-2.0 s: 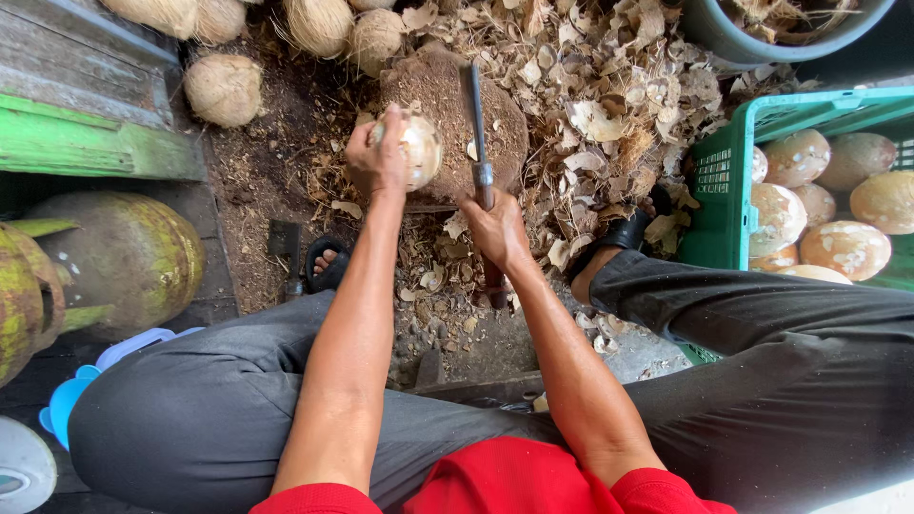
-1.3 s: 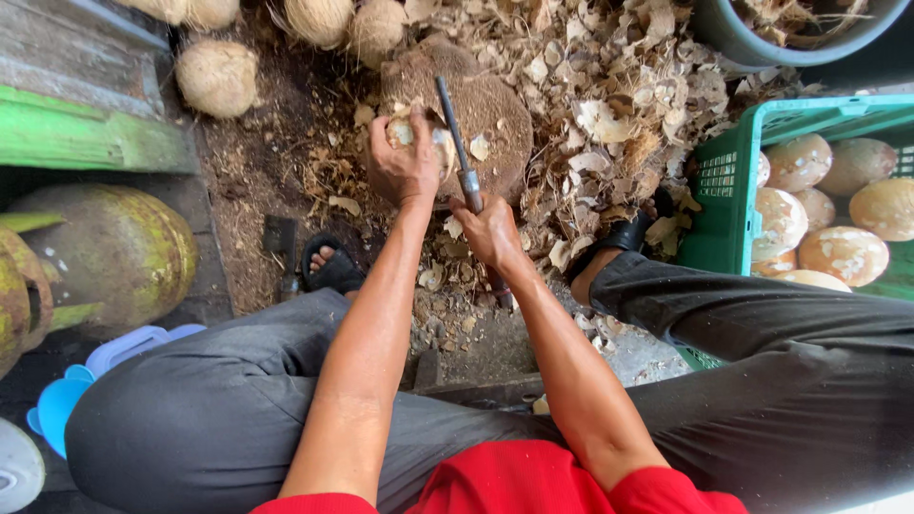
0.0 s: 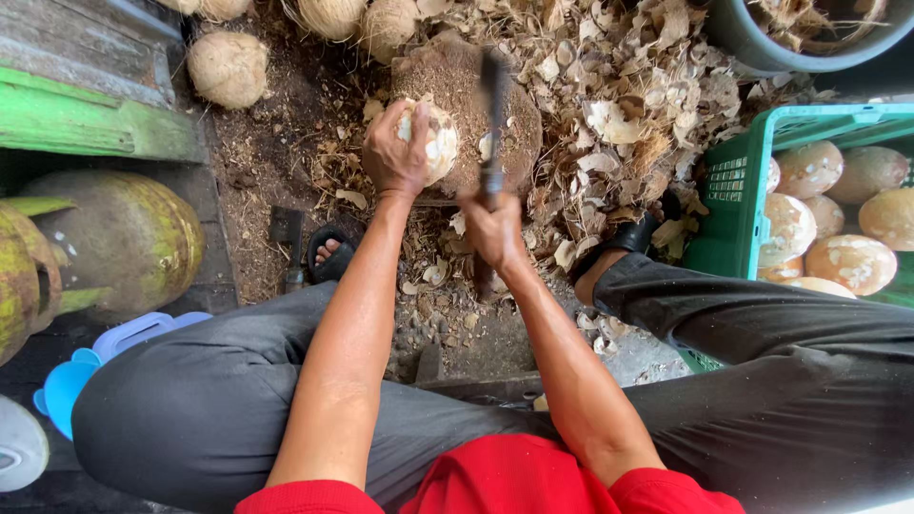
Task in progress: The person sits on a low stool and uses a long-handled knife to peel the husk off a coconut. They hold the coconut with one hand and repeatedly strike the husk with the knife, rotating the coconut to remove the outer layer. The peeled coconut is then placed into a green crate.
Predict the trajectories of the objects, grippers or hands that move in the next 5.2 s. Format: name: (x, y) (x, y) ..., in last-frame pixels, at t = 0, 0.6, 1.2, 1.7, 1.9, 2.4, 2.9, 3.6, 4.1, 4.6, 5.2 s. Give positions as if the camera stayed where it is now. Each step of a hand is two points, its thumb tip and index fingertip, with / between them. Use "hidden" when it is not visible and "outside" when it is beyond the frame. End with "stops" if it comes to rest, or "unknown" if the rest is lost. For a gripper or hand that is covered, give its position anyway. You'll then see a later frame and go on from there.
long wooden-handled knife: (491, 178) (483, 183) (497, 159) (488, 175) (495, 171) (486, 182) (493, 180) (493, 173) (478, 183) (468, 192) (467, 200)
left hand: (421, 99)/(417, 111) (419, 89)/(408, 85) (414, 92)/(409, 93) (408, 80)/(402, 88) (404, 85)/(399, 103) (406, 95)/(393, 104) (409, 94)/(402, 93) (411, 100)/(402, 103) stops
right hand: (464, 193)/(471, 205) (463, 200)/(476, 216) (468, 181)/(475, 201) (468, 193)/(478, 198) (477, 189)/(486, 198) (462, 202)/(476, 219) (474, 196)/(475, 200) (466, 181)/(478, 208) (458, 200)/(465, 211) (453, 215)/(460, 221) (441, 212)/(455, 229)

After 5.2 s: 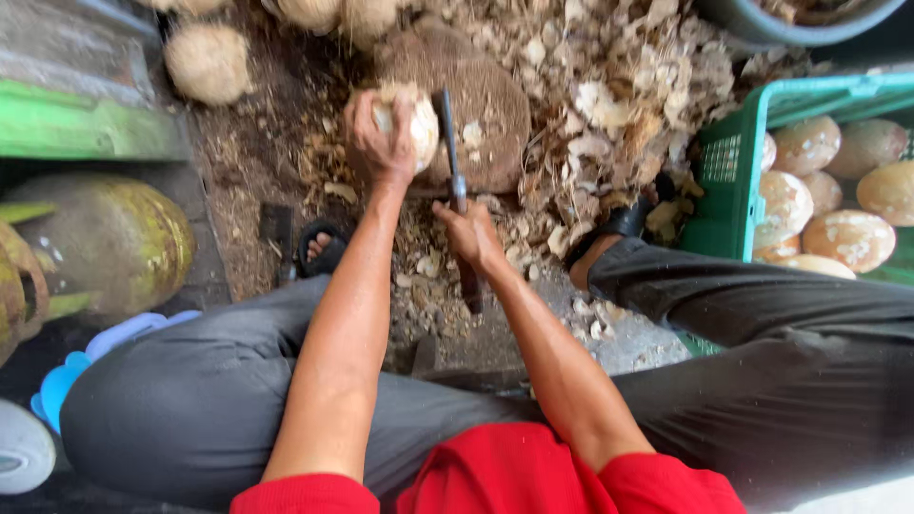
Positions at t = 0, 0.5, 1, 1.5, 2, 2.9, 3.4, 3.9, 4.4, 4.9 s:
long wooden-handled knife: (458, 190) (493, 162) (480, 162) (484, 157) (505, 138) (476, 168) (474, 178) (483, 163) (492, 156) (472, 165)
left hand: (402, 87)/(385, 92) (418, 102)/(397, 100) (406, 75)/(394, 92) (402, 86)/(390, 96) (403, 81)/(390, 84) (402, 83)/(393, 87) (403, 83)/(392, 87) (404, 85)/(387, 85) (407, 72)/(395, 85) (399, 80)/(388, 90)
right hand: (433, 203)/(448, 220) (469, 184)/(475, 196) (458, 185)/(471, 200) (463, 176)/(474, 196) (473, 161)/(479, 187) (453, 188)/(459, 200) (451, 195)/(466, 211) (454, 186)/(463, 201) (462, 168)/(472, 194) (447, 181)/(462, 199)

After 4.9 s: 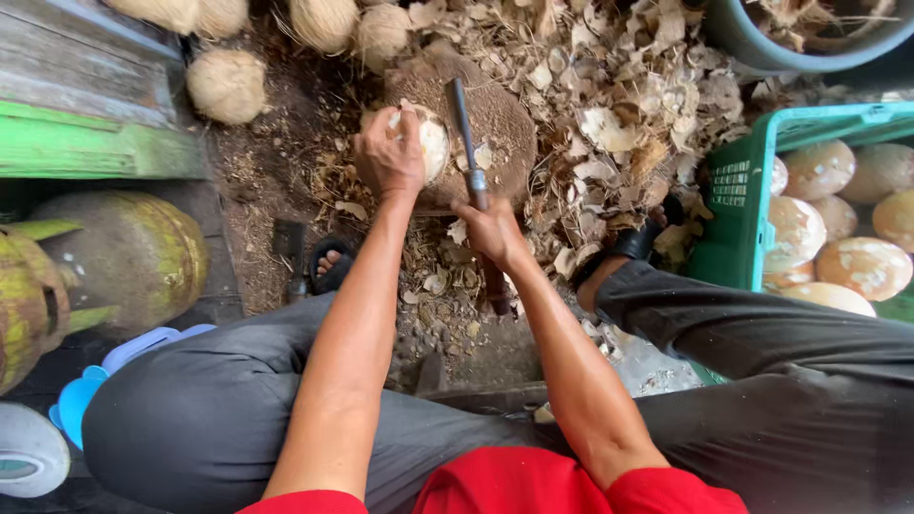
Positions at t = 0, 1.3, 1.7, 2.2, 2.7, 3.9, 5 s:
pale partly peeled coconut: (413, 144) (436, 140) (442, 144) (444, 144) (447, 143) (446, 140) (413, 139)
long wooden-handled knife: (477, 183) (512, 194) (500, 188) (497, 192) (510, 181) (515, 192) (519, 169)
left hand: (407, 100)/(396, 109) (438, 87)/(405, 109) (433, 84)/(419, 113) (440, 87)/(421, 120) (442, 83)/(425, 118) (448, 80)/(432, 106) (430, 117)/(399, 95)
right hand: (452, 198)/(468, 216) (493, 230)/(508, 234) (484, 219)/(497, 224) (486, 223)/(498, 235) (491, 209)/(496, 223) (496, 223)/(506, 233) (501, 203)/(512, 207)

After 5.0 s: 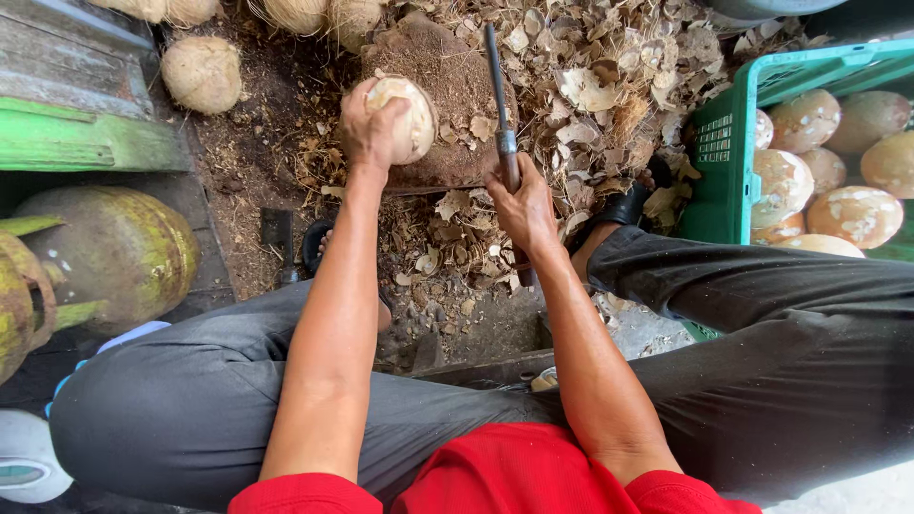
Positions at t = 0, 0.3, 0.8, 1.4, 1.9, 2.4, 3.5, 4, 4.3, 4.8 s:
pale partly peeled coconut: (398, 120) (398, 120) (414, 122) (416, 122) (412, 121) (416, 122) (429, 114) stops
long wooden-handled knife: (507, 144) (488, 156) (490, 150) (492, 149) (470, 167) (491, 170) (490, 166) (485, 173) (480, 172) (501, 171)
left hand: (413, 96)/(382, 76) (415, 82)/(384, 75) (401, 70)/(390, 83) (399, 63)/(388, 74) (401, 72)/(399, 85) (403, 71)/(395, 81) (410, 57)/(406, 90) (411, 61)/(410, 92) (408, 65)/(398, 91) (411, 64)/(396, 88)
right hand: (491, 180)/(502, 184) (477, 192)/(488, 194) (471, 178)/(479, 194) (475, 176)/(473, 188) (467, 201)/(475, 214) (469, 189)/(477, 208) (478, 194)/(492, 199) (474, 192)/(484, 212) (469, 188)/(482, 198) (485, 194)/(486, 208)

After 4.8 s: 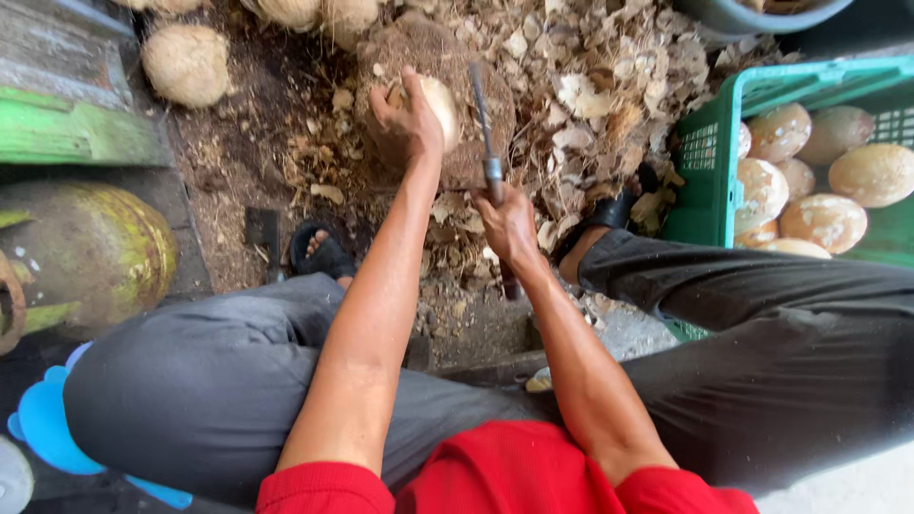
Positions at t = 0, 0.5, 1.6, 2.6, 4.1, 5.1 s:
long wooden-handled knife: (493, 170) (492, 167) (490, 159) (477, 166) (486, 152) (470, 168)
left hand: (405, 59)/(389, 84) (396, 64)/(397, 92) (410, 52)/(406, 67) (420, 57)/(386, 89) (443, 70)/(408, 65) (421, 67)/(419, 76)
right hand: (477, 193)/(477, 207) (470, 186)/(478, 205) (474, 179)/(476, 190) (464, 188)/(471, 197) (467, 171)/(480, 190) (464, 194)/(463, 203)

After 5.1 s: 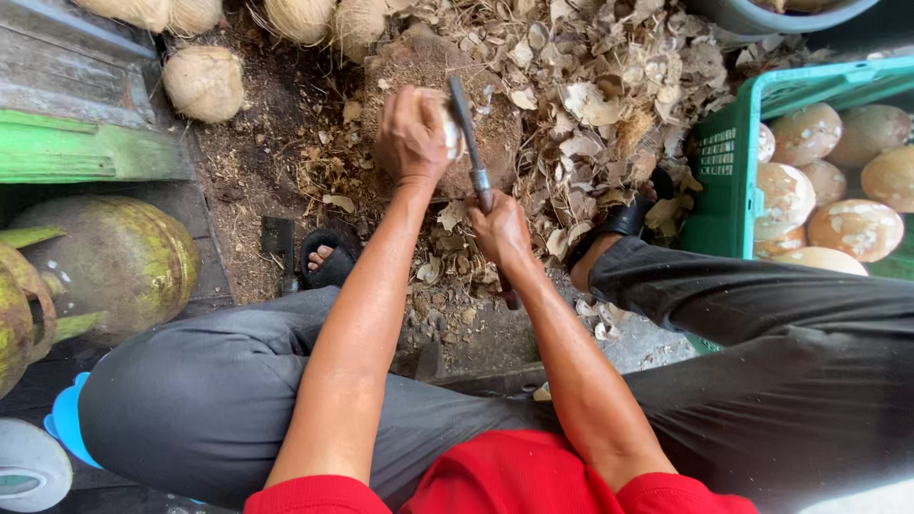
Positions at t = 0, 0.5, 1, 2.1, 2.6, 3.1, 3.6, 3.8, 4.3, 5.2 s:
long wooden-handled knife: (480, 180) (489, 183) (491, 180) (510, 165) (490, 179) (520, 159) (514, 160) (491, 177) (502, 180) (507, 167)
left hand: (429, 83)/(428, 91) (422, 87)/(415, 82) (428, 79)/(420, 80) (444, 77)/(427, 88) (429, 78)/(427, 88) (428, 75)/(418, 73) (427, 84)/(425, 93) (427, 86)/(432, 90) (416, 84)/(429, 94) (416, 85)/(397, 90)
right hand: (474, 206)/(473, 214) (465, 203)/(473, 221) (470, 201)/(478, 218) (488, 186)/(498, 196) (475, 196)/(482, 214) (492, 192)/(495, 203) (491, 187)/(491, 193) (473, 199)/(476, 217) (483, 204)/(486, 214) (484, 194)/(492, 193)

